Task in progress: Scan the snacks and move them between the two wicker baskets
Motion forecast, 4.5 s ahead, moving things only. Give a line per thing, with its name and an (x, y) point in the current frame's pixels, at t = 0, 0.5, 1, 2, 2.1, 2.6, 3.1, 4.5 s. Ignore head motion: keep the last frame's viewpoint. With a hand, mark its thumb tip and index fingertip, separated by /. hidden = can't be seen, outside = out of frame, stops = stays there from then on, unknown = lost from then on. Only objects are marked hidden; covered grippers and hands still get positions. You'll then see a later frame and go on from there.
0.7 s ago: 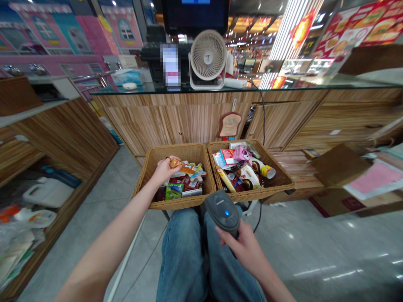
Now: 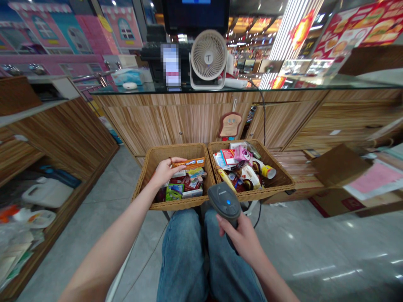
gray handheld barcode scanner: (225, 203) (224, 199) (232, 206) (232, 208) (231, 208) (231, 209) (228, 209) (219, 213)
slim orange snack pack: (189, 163) (189, 166) (195, 158) (232, 146) stops
white Dove chocolate box: hidden hidden hidden (179, 170) (179, 170) (180, 167) (181, 169) (193, 170)
left hand: (186, 167)/(186, 162) (188, 168)/(187, 164) (190, 161)/(192, 158) (187, 159)/(185, 148) (185, 166)/(182, 152) (181, 179)/(191, 158) (178, 184)/(192, 163) (192, 180)/(199, 159)
right hand: (217, 216)/(220, 222) (216, 210)/(219, 221) (225, 218)/(229, 230) (225, 221)/(230, 233) (224, 222)/(229, 234) (224, 222)/(229, 232) (222, 224)/(227, 231) (217, 227)/(214, 220)

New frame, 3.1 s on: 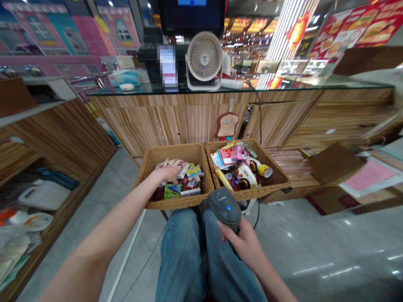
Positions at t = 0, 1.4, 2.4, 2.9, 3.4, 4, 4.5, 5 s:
gray handheld barcode scanner: (225, 208) (216, 212) (224, 214) (232, 213) (232, 213) (225, 213) stops
white Dove chocolate box: (179, 169) (191, 170) (197, 160) (250, 147) (273, 169) stops
white Dove chocolate box: (159, 168) (159, 168) (159, 168) (159, 168) (159, 168) (165, 176) (165, 172) (170, 166)
left hand: (176, 185)/(189, 163) (190, 180)/(196, 159) (200, 173)/(197, 150) (256, 165)/(251, 128) (232, 174)/(235, 150) (165, 188)/(168, 166) (163, 179)/(165, 171) (174, 166)/(173, 166)
right hand: (218, 223)/(224, 230) (214, 226)/(212, 219) (224, 229)/(220, 223) (232, 229)/(228, 223) (231, 227)/(228, 222) (224, 228)/(222, 226) stops

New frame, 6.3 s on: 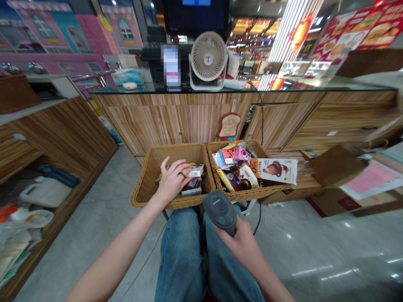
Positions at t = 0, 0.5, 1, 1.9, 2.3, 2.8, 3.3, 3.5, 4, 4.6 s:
gray handheld barcode scanner: (220, 211) (229, 213) (233, 214) (228, 213) (227, 213) (224, 210) (223, 208) (223, 208) (229, 212) (237, 213)
white Dove chocolate box: (191, 172) (206, 150) (227, 160) stops
yellow and blue candy pack: hidden hidden hidden (194, 170) (191, 164) (188, 162) (188, 164) (188, 163) (191, 160) (249, 155)
left hand: (191, 176)/(193, 172) (206, 157)/(208, 152) (204, 155)/(209, 146) (193, 183)/(188, 168) (185, 176)/(192, 155) (184, 178)/(177, 158) (184, 179)/(177, 159) (183, 179)/(177, 159) (190, 176)/(181, 155) (242, 166)/(237, 137)
right hand: (218, 225)/(215, 220) (227, 228)/(225, 226) (230, 227)/(228, 225) (226, 227)/(223, 225) (225, 228)/(222, 225) (221, 225)/(220, 222) (219, 222)/(217, 220) (219, 222)/(217, 221) (225, 226)/(222, 224) (233, 227)/(230, 224)

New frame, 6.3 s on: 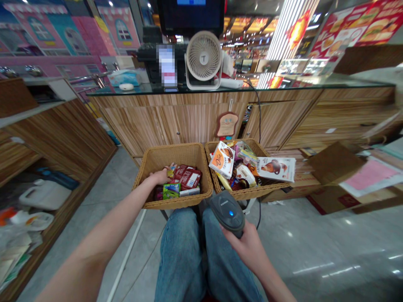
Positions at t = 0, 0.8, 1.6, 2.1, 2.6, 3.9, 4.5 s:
gray handheld barcode scanner: (227, 212) (224, 213) (221, 208) (228, 213) (237, 215) stops
yellow and blue candy pack: hidden (189, 166) (192, 171) (198, 168) (237, 153) (250, 175) (245, 176)
right hand: (223, 226)/(221, 224) (221, 227)/(219, 225) (217, 223)/(215, 221) (224, 227)/(223, 226) (232, 226)/(230, 225) (228, 226)/(228, 229) (230, 226)/(231, 232)

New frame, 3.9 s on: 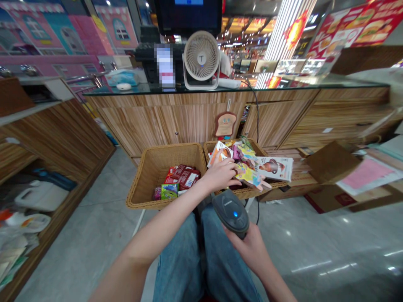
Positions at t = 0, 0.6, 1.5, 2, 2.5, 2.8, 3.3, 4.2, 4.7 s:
gray handheld barcode scanner: (231, 213) (234, 213) (227, 212) (225, 212) (224, 213) (224, 213) (218, 213) (217, 205) (227, 209)
small green candy box: (169, 191) (169, 191) (172, 188) (182, 185) (185, 186) (184, 177) (186, 175) (186, 169) (190, 163)
left hand: (241, 182)/(241, 176) (227, 163)/(228, 158) (173, 192)/(171, 183) (181, 189)/(183, 175) (179, 189)/(178, 183) (182, 179)/(186, 170) (179, 179)/(186, 171) (178, 173)/(186, 165) (181, 168)/(189, 158)
right hand: (226, 226)/(226, 229) (228, 225)/(229, 232) (221, 225)/(220, 226) (219, 225)/(218, 225) (218, 225)/(217, 225) (218, 226)/(217, 226) (214, 225)/(212, 224) (207, 216)/(208, 217) (218, 222)/(218, 226)

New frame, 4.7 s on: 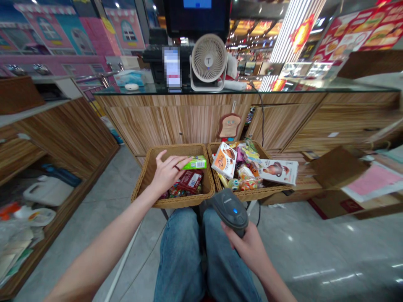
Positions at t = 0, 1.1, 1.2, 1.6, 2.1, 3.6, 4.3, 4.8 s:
gray handheld barcode scanner: (230, 210) (235, 212) (235, 212) (234, 212) (233, 211) (220, 210) (235, 214) (235, 214)
small green candy box: (195, 163) (248, 157) stops
dark red snack packet: (191, 180) (191, 180) (195, 179) (196, 178) (192, 164) (195, 164) (235, 143) (243, 150)
left hand: (185, 167)/(193, 158) (196, 174)/(190, 166) (198, 181)/(190, 174) (200, 189)/(190, 176) (188, 177)/(189, 158) (192, 177)/(191, 156) (233, 156)/(231, 135) (205, 151)/(202, 138)
right hand: (221, 222)/(222, 227) (226, 224)/(227, 233) (226, 224)/(227, 232) (227, 224)/(228, 232) (225, 224)/(226, 229) (216, 225)/(214, 222) (230, 226)/(228, 226) (230, 227)/(230, 229)

